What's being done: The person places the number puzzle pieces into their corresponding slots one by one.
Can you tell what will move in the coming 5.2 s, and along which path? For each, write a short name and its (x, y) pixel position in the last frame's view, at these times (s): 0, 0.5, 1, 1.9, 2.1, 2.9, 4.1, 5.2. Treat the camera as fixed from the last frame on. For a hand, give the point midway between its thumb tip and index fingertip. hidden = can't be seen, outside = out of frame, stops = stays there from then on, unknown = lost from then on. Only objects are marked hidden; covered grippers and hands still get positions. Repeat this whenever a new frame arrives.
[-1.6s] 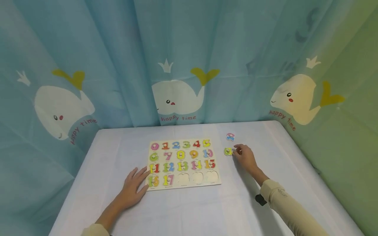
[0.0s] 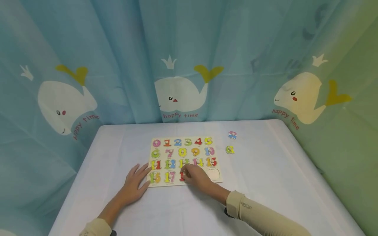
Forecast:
yellow-green number 19 puzzle piece: (230, 149) (230, 149) (229, 150) (210, 164) (201, 173) (199, 173) stops
blue-pink number 20 puzzle piece: (232, 135) (232, 135) (232, 135) (232, 135) (232, 135) (232, 135) (232, 135) (213, 174)
right hand: (182, 175) (187, 171) (230, 148) (210, 164) (199, 171) (194, 169) (234, 133) (211, 171)

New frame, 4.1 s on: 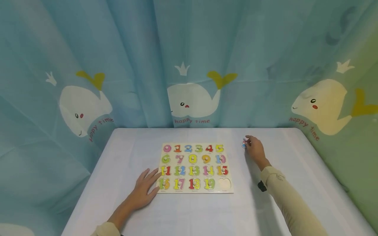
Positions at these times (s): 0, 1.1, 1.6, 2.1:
blue-pink number 20 puzzle piece: (245, 143) (224, 184) stops
right hand: (246, 140) (222, 179) stops

